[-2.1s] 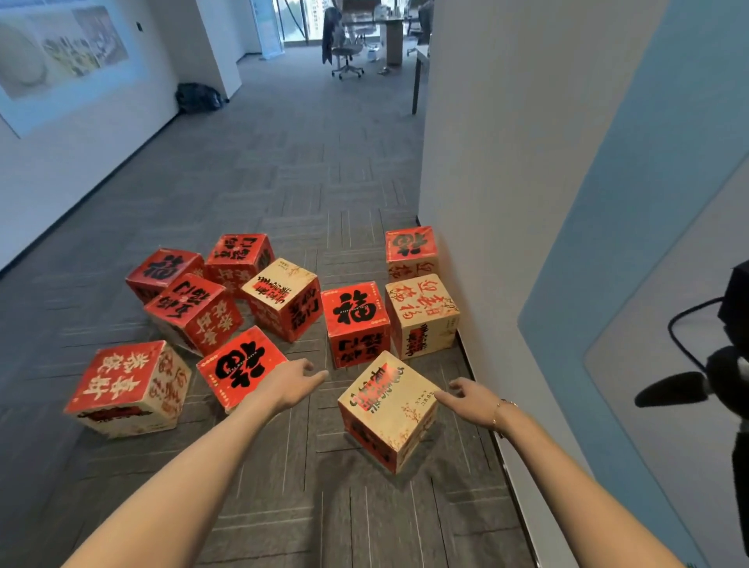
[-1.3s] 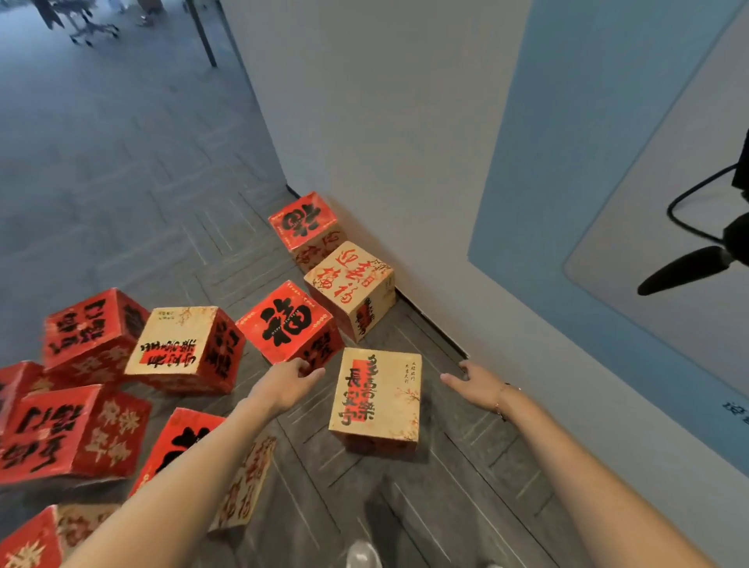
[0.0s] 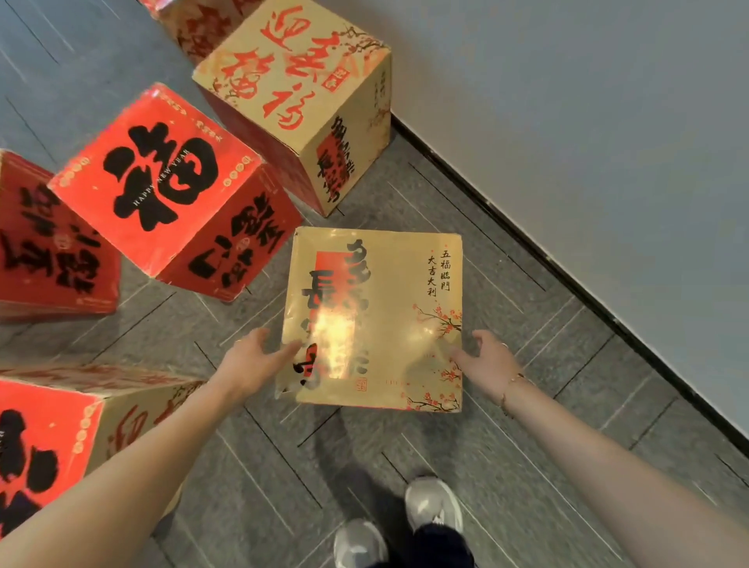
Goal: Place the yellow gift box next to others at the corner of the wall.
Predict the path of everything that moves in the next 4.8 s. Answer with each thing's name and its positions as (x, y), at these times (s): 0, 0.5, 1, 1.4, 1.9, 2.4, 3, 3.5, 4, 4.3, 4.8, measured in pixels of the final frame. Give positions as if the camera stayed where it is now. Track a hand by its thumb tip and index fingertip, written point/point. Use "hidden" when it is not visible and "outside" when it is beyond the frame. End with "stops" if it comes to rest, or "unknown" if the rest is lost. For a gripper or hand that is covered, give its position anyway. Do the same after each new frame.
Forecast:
yellow gift box with black calligraphy: (373, 320) (375, 318) (399, 324) (524, 273) hidden hidden hidden hidden hidden hidden hidden
left hand: (301, 338)/(268, 328) (322, 356)/(293, 337) (340, 363)/(301, 342) (433, 312)/(338, 268) unknown
right hand: (445, 342)/(471, 330) (433, 349)/(448, 344) (490, 363)/(502, 359) outside unknown

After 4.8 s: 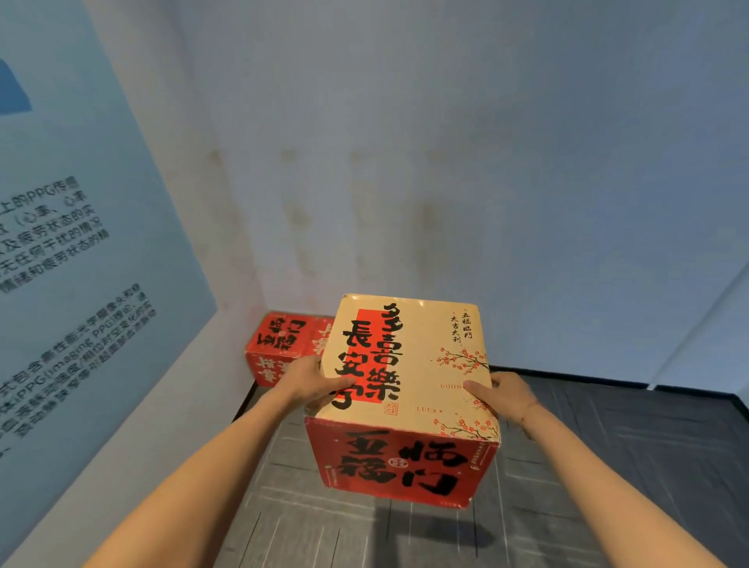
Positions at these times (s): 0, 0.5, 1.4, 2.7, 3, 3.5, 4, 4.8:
yellow gift box with black calligraphy: (404, 397) (434, 321) (419, 269) (396, 312) (397, 328) (392, 338) (392, 346) (393, 346)
left hand: (356, 380)/(345, 373) (396, 314)/(386, 312) (395, 264)/(387, 261) (376, 315)/(366, 313) (374, 329)/(367, 327) (370, 339)/(365, 337) (368, 349)/(364, 345) (370, 351)/(363, 345)
right hand: (462, 382)/(467, 387) (479, 311)/(481, 317) (453, 271)/(456, 277) (418, 318)/(422, 321) (419, 337)/(423, 339) (412, 350)/(418, 350) (412, 358)/(419, 357) (412, 359)/(418, 358)

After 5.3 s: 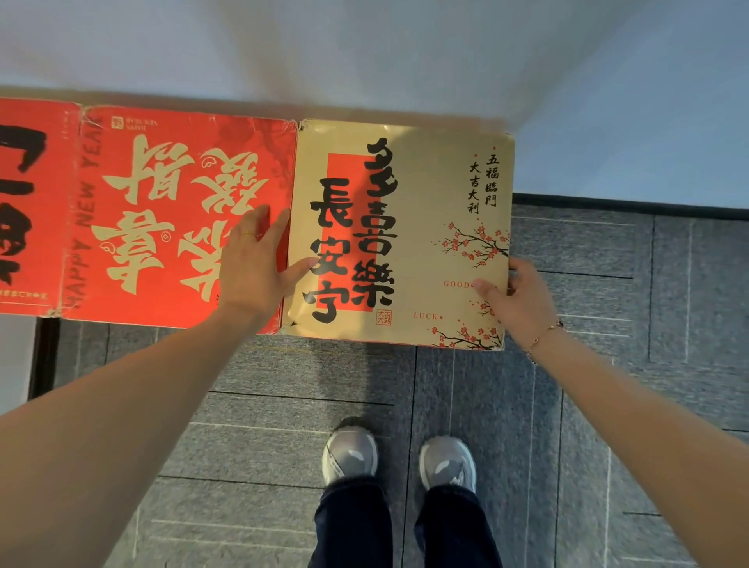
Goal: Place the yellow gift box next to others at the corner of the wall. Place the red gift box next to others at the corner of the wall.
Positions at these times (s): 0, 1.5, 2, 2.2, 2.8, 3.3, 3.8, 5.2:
yellow gift box with black calligraphy: (398, 233) (377, 256) (377, 256) (377, 256) (377, 256) hidden hidden hidden
left hand: (314, 257)/(281, 207) (234, 172)/(182, 107) unknown
right hand: (473, 280)/(495, 260) (489, 208)/(511, 175) unknown

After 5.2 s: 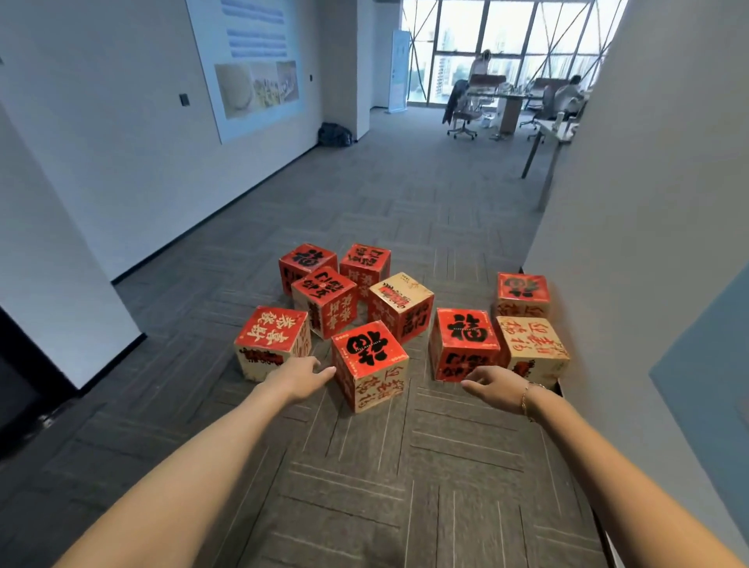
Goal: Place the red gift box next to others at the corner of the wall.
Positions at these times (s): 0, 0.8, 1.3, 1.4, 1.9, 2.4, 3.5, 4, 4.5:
red gift box with large black Fu character: (370, 364) (370, 364) (370, 364) (370, 364) (370, 364) (370, 364) (354, 347) (314, 318) (261, 314)
left hand: (336, 366)/(318, 363) (350, 283)/(337, 291) (345, 281)/(334, 286) (342, 287)/(332, 292) (341, 328)/(332, 333) (350, 355)/(337, 359) (339, 343)/(331, 350) (303, 311)/(297, 317) (257, 303)/(251, 316)
right hand: (461, 381)/(465, 383) (416, 278)/(419, 284) (407, 275)/(410, 278) (404, 279)/(408, 282) (393, 312)/(397, 313) (393, 338)/(398, 336) (371, 320)/(376, 319) (337, 289)/(341, 287) (283, 270)/(284, 270)

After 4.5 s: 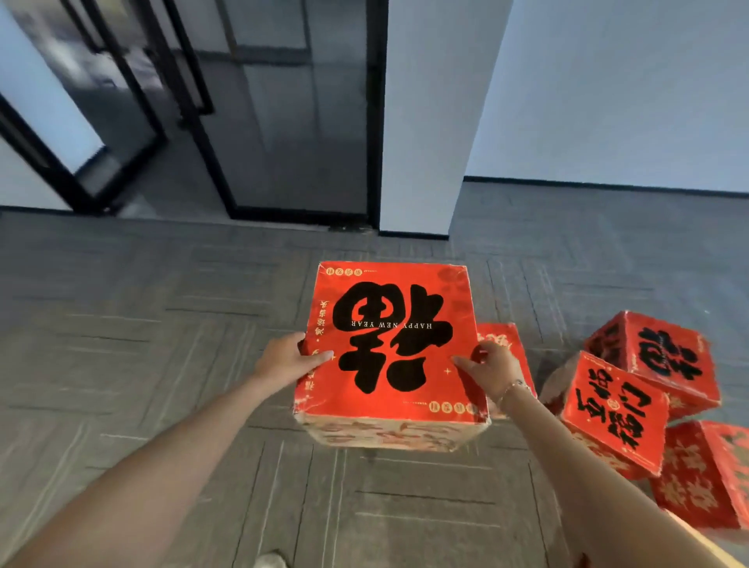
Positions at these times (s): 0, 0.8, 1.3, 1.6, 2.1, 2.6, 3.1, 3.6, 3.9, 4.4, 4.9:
red gift box with large black Fu character: (392, 353) outside outside outside outside hidden hidden hidden hidden hidden hidden
left hand: (338, 351)/(325, 351) outside outside outside unknown
right hand: (452, 356)/(468, 356) outside outside outside outside unknown

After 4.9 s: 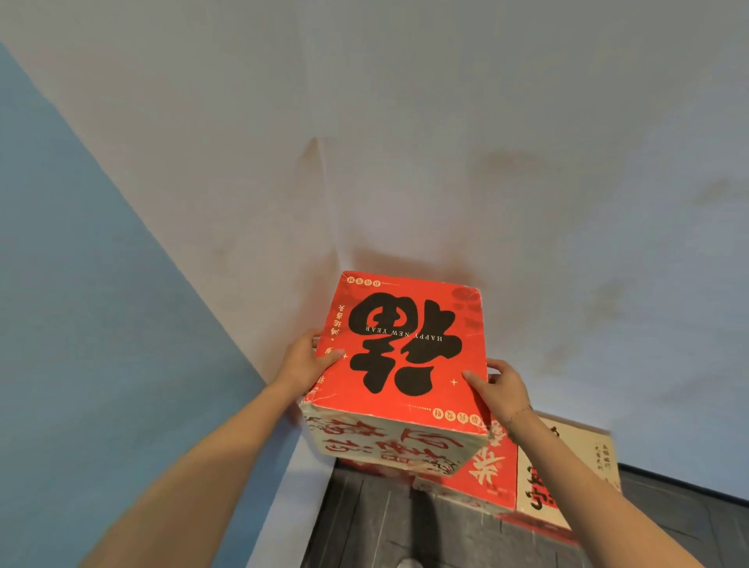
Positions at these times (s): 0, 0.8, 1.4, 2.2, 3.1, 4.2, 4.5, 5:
red gift box with large black Fu character: (398, 370) (389, 376) (384, 385) (377, 384) (384, 379) stops
left hand: (345, 349)/(332, 333) (348, 377)/(343, 365) (354, 390)/(341, 363) (361, 402)/(348, 371) (363, 399)/(353, 370) (358, 405)/(351, 375) stops
right hand: (462, 369)/(478, 362) (430, 399)/(445, 393) (418, 410)/(433, 405) (414, 407)/(420, 394) (419, 403)/(427, 393) (419, 408)/(427, 399) (421, 413)/(429, 403) (416, 407)/(431, 399)

